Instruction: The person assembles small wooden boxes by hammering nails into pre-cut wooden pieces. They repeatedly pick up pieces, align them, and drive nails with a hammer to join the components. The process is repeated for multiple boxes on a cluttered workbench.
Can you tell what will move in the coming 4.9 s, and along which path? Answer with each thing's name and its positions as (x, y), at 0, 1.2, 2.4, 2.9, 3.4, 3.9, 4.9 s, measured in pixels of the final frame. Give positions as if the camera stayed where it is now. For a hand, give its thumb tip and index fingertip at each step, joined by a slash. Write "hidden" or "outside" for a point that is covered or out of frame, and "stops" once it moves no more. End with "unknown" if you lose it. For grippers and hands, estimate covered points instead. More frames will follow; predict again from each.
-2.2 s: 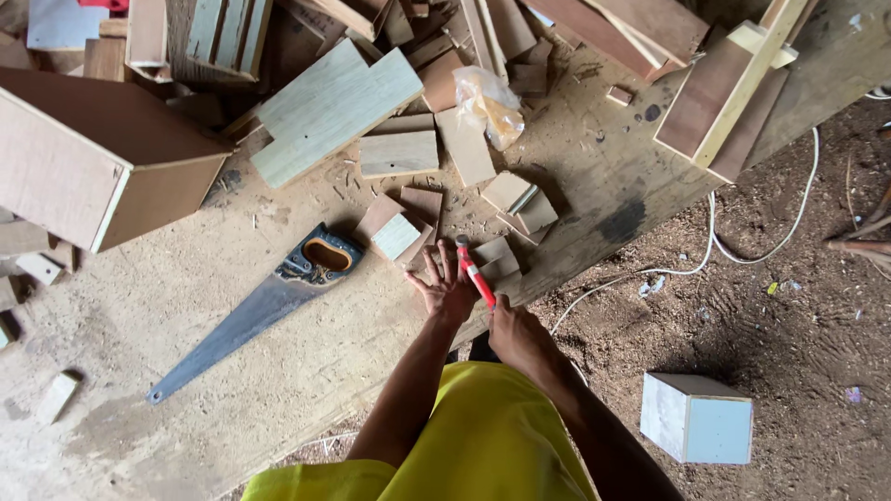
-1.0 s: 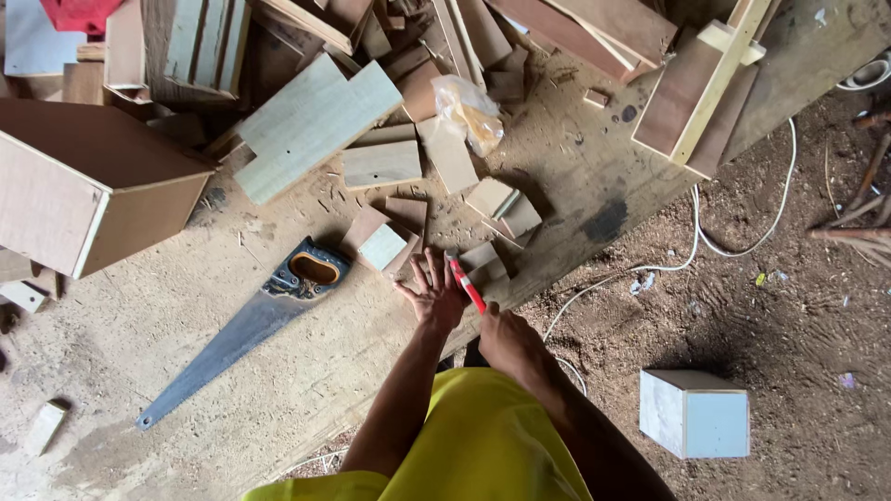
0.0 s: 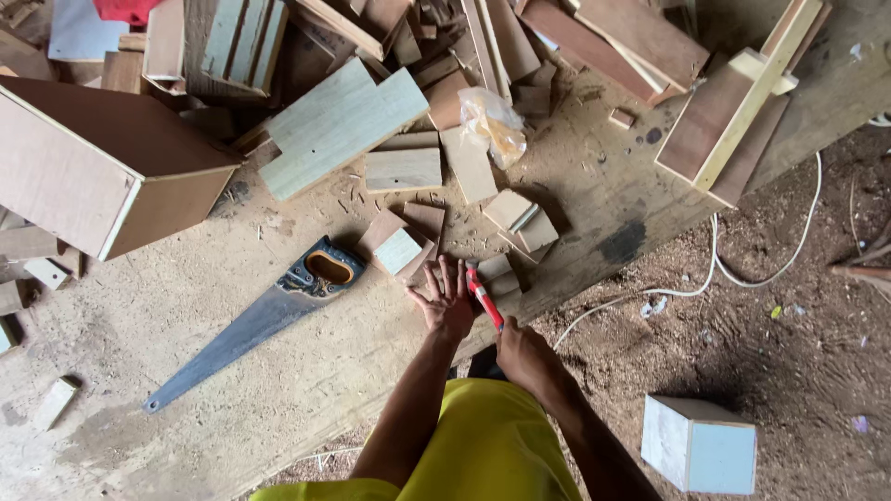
red claw hammer: (489, 305) (487, 297) (493, 299) (491, 300) (493, 300) (495, 292) (510, 306)
left hand: (471, 301)/(462, 259) (485, 297)/(460, 253) (489, 298)/(463, 255) (487, 300)/(462, 254) (491, 301)/(463, 255) (488, 295)/(464, 254) (497, 302)/(466, 255)

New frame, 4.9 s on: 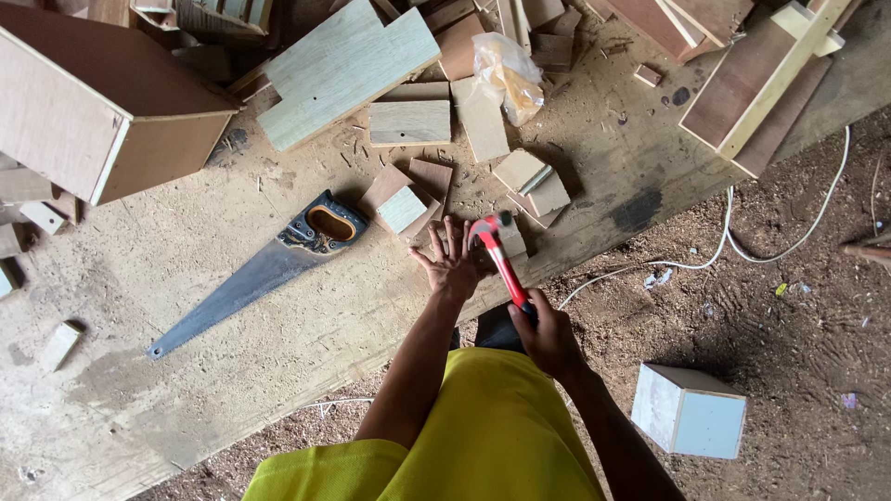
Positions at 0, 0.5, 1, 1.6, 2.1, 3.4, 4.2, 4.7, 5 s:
red claw hammer: (511, 280) (519, 294) (504, 289) (513, 287) (507, 295) (502, 270) (505, 282) (496, 272) (494, 266)
right hand: (517, 307)/(521, 309) (515, 315)/(524, 323) (501, 313)/(511, 323) (510, 311)/(523, 319) (510, 309)/(519, 318) (506, 294)/(513, 277) (506, 306)/(514, 295) (504, 301)/(515, 280) (508, 293)/(511, 278)

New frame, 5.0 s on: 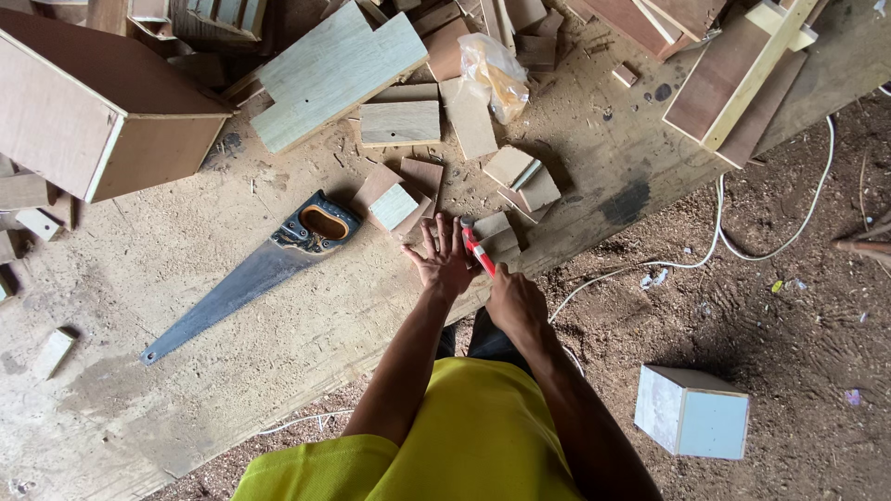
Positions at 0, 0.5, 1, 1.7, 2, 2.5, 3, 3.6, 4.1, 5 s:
red claw hammer: (486, 262) (485, 255) (484, 256) (496, 269) (498, 275) (501, 278) (495, 275) (496, 282) (501, 291) (491, 257)
right hand: (500, 287)/(503, 274) (502, 286)/(504, 269) (500, 286)/(502, 272) (499, 289)/(510, 289) (498, 290)/(506, 300) (505, 293)/(508, 302) (497, 293)/(508, 296) (495, 303)/(505, 298) (498, 292)/(504, 293) (504, 283)/(514, 280)

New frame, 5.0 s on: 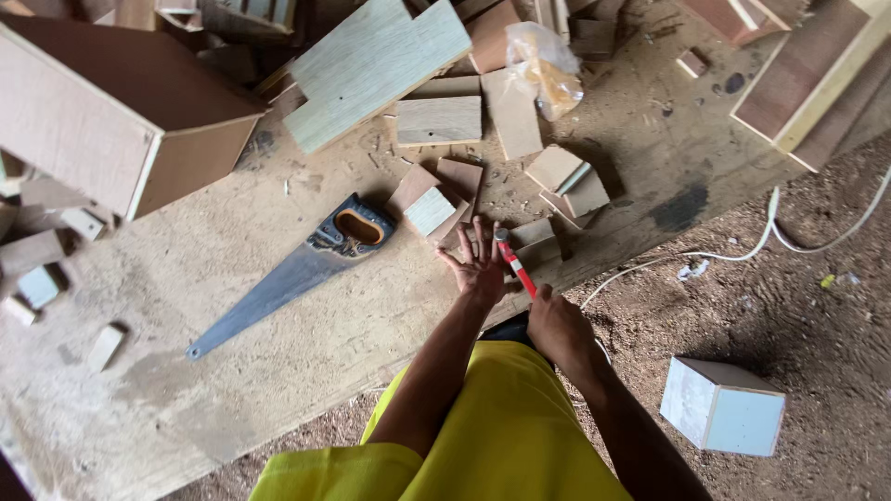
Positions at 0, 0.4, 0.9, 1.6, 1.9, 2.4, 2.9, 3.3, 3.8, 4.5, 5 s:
red claw hammer: (523, 277) (536, 312) (534, 303) (536, 296) (536, 307) (542, 297) (585, 306) (598, 306) (578, 298) (581, 317) (547, 282)
left hand: (507, 283)/(495, 225) (521, 276)/(500, 221) (521, 293)/(498, 224) (517, 287)/(495, 224) (522, 283)/(497, 223) (524, 278)/(495, 228) (508, 269)/(513, 255) (502, 263)/(505, 263) (511, 271)/(508, 261) (511, 261)/(512, 249) (527, 283)/(482, 233)
right hand: (537, 306)/(547, 302) (534, 329)/(542, 329) (532, 318)/(539, 315) (532, 315)/(541, 319) (528, 328)/(537, 337) (532, 318)/(536, 333) (567, 316)/(568, 332) (584, 316)/(587, 337) (573, 317)/(587, 335) (571, 335)/(583, 351) (548, 307)/(558, 297)

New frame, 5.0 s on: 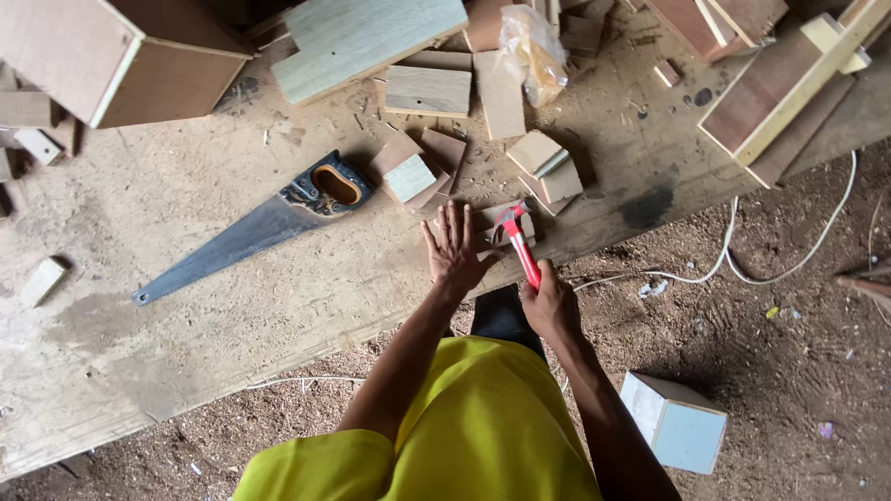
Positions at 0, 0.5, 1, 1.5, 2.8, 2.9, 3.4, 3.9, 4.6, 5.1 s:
red claw hammer: (525, 257) (502, 248) (497, 242) (499, 253) (560, 261) (574, 243) (606, 208) (605, 212) (624, 196) (561, 247)
small metal nail: hidden hidden hidden hidden (502, 234) (512, 221) (577, 139) (578, 133) (500, 156) (489, 180)
left hand: (505, 258)/(465, 205) (490, 246)/(468, 204) (490, 244)/(468, 201) (500, 240)/(469, 200) (493, 240)/(473, 199) (496, 246)/(473, 203) (529, 181)/(508, 170) (579, 136)/(574, 135) (525, 144)/(519, 140) (483, 233)/(479, 217)
right hand: (524, 282)/(534, 274) (515, 274)/(521, 249) (512, 270)/(520, 261) (508, 275)/(519, 276) (579, 279)/(576, 299) (585, 264)/(584, 284) (617, 235)/(614, 257) (619, 247)/(614, 264) (616, 222)/(602, 237) (565, 279)/(574, 287)

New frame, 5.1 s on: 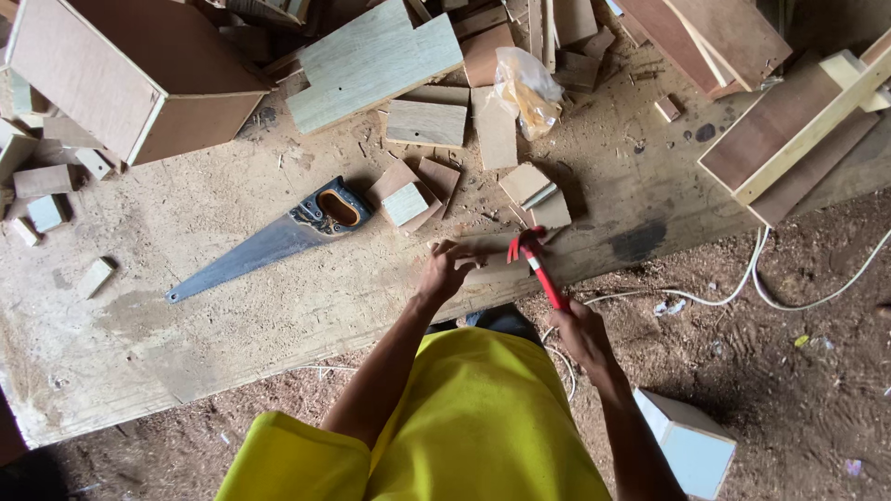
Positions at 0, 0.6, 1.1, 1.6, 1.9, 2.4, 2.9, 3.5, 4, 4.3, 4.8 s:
red claw hammer: (548, 287) (514, 300) (518, 307) (496, 313) (497, 312) (499, 304) (504, 306) (508, 296) (513, 304) (513, 306) (512, 298)
left hand: (478, 265)/(475, 251) (463, 282)/(461, 259) (456, 283)/(460, 260) (459, 279)/(461, 257) (459, 278)/(461, 255) (458, 277)/(460, 257) (458, 276)/(462, 255) (461, 281)/(461, 253) (472, 288)/(482, 259) (467, 282)/(477, 261) (463, 277)/(472, 253)
right hand: (549, 317)/(557, 326) (523, 306)/(534, 320) (521, 314)/(528, 332) (504, 322)/(509, 326) (496, 326)/(504, 329) (501, 318)/(505, 325) (505, 320)/(509, 328) (501, 321)/(507, 337) (497, 327)/(501, 335) (502, 321)/(508, 327) (510, 315)/(517, 324)

